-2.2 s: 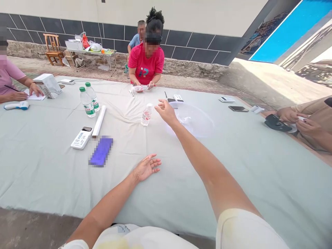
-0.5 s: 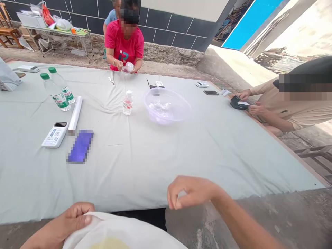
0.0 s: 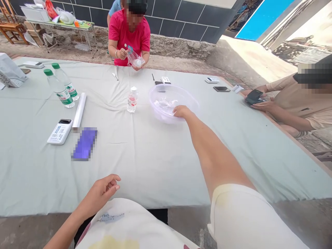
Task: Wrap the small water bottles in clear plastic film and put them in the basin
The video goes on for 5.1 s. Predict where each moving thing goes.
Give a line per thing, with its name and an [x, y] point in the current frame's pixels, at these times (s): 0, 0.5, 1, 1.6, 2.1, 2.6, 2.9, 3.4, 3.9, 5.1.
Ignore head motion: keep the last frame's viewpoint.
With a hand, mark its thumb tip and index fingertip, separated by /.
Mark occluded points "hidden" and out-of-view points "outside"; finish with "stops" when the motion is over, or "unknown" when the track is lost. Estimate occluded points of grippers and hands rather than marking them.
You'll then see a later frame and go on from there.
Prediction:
clear plastic film sheet: [170, 111] [136, 147] [134, 159] [137, 164] [131, 158] [133, 154] [131, 158] [136, 166] [136, 159] [137, 158]
left hand: [117, 184]/[119, 184] [131, 150]/[134, 149] [134, 154]/[136, 151] [137, 157]/[134, 158] [108, 157]/[107, 156] [132, 172]/[130, 152] [128, 180]/[125, 152] unknown
right hand: [170, 110]/[171, 107] [141, 160]/[141, 157] [141, 157]/[141, 159] [141, 161]/[143, 168] [162, 160]/[162, 165] [144, 150]/[146, 148] [145, 155]/[145, 157] [157, 146]/[154, 142] [166, 143]/[164, 139] [141, 159]/[138, 155]

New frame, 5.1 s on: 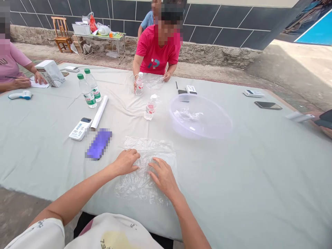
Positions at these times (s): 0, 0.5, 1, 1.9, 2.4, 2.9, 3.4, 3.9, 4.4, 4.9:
small water bottle with red label: [139, 84] [139, 84] [139, 84] [127, 166] [128, 165] [130, 167] [130, 167] [143, 164] [153, 165] [162, 172]
clear plastic film sheet: [146, 169] [145, 173] [147, 172] [147, 172] [147, 172] [141, 174] [144, 176] [154, 171] [162, 168] [168, 171]
left hand: [138, 168]/[140, 161] [132, 146]/[133, 139] unknown
right hand: [151, 172]/[148, 166] [177, 175]/[174, 170] [192, 198]/[189, 191] [127, 171]/[137, 154] [130, 164]/[140, 156] [130, 146]/[121, 144] [131, 146]/[128, 149] [153, 153]/[144, 150] [152, 161]/[149, 156] [164, 164]/[166, 158]

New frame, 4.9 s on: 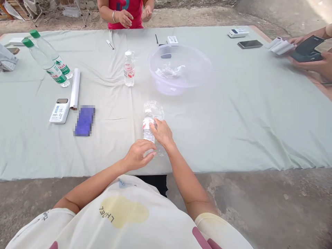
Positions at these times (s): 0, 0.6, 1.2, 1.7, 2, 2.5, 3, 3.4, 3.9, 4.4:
small water bottle with red label: [149, 129] [166, 131] [172, 145] [145, 143] [128, 142] [129, 113] [113, 76] stops
clear plastic film sheet: [154, 127] [166, 130] [172, 145] [144, 143] [126, 143] [127, 115] [112, 78] [110, 73] stops
left hand: [153, 152]/[156, 151] [172, 143]/[167, 127] [164, 159]/[178, 145] [128, 136]/[130, 126] unknown
right hand: [151, 123]/[153, 119] [177, 132]/[179, 126] [186, 128]/[181, 124] [168, 141]/[160, 134] [124, 146]/[124, 139] [126, 96]/[131, 98] [107, 66]/[109, 60] [106, 62]/[106, 49] [168, 71]/[165, 70] [160, 86]/[159, 82]

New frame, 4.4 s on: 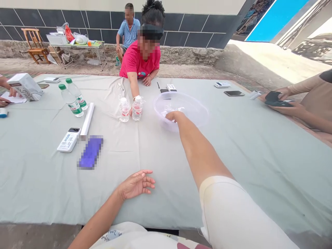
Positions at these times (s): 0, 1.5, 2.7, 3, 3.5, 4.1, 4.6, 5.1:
clear plastic film sheet: [170, 114] [135, 181] [134, 174] [135, 180] [146, 200] [153, 182] [154, 172] [157, 165]
left hand: [145, 173]/[151, 173] [140, 174]/[138, 178] [129, 168]/[124, 170] [120, 166]/[114, 167] [142, 186]/[147, 168] [124, 151]/[121, 151] [140, 166]/[136, 167] [149, 185]/[151, 184]
right hand: [166, 123]/[165, 119] [155, 168]/[157, 173] [153, 168]/[155, 169] [166, 170]/[168, 172] [165, 169]/[165, 170] [180, 164]/[179, 169] [175, 150]/[172, 153] [177, 143]/[174, 145]

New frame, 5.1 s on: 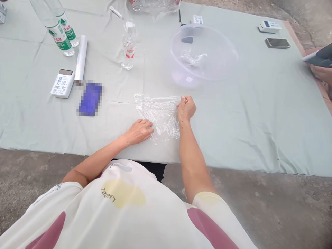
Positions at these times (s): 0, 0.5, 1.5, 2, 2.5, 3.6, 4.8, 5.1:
small water bottle with red label: [136, 3] [136, 3] [136, 3] [136, 3] [136, 3] [153, 37] [142, 114] [142, 116]
left hand: [149, 134]/[150, 133] [137, 136]/[140, 135] [141, 133]/[142, 114] [141, 134]/[142, 114] [141, 134]/[142, 114] [154, 63]/[142, 51] [146, 118]/[143, 120] [143, 115]/[141, 120]
right hand: [185, 97]/[180, 100] [201, 99]/[198, 101] [183, 130]/[184, 125] [150, 119]/[142, 115] [190, 101]/[188, 96] [168, 130]/[165, 122] [144, 122]/[148, 114] [145, 120]/[147, 114]

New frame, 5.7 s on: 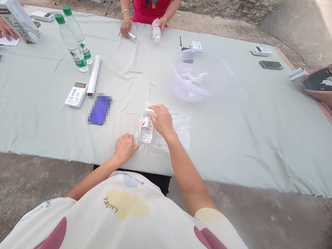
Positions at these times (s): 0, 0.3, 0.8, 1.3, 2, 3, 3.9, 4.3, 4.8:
small water bottle with red label: [147, 127] [147, 129] [152, 132] [168, 131] [185, 134] [180, 132] [166, 126] [151, 129] [150, 134]
clear plastic film sheet: [165, 134] [164, 135] [165, 138] [175, 138] [188, 133] [187, 127] [169, 122] [155, 123] [149, 134]
left hand: [136, 145]/[133, 143] [134, 145]/[135, 147] [144, 142]/[146, 145] [172, 158]/[174, 152] [191, 174]/[192, 172] [176, 151]/[172, 129] [143, 134]/[151, 127] [140, 124]/[139, 128] [137, 123]/[134, 126]
right hand: [152, 113]/[148, 108] [144, 113]/[140, 113] [157, 113]/[152, 116] [177, 122]/[175, 120] [189, 129]/[193, 125] [192, 136]/[191, 130] [161, 130]/[166, 121] [168, 131]/[172, 120] [156, 142]/[156, 125]

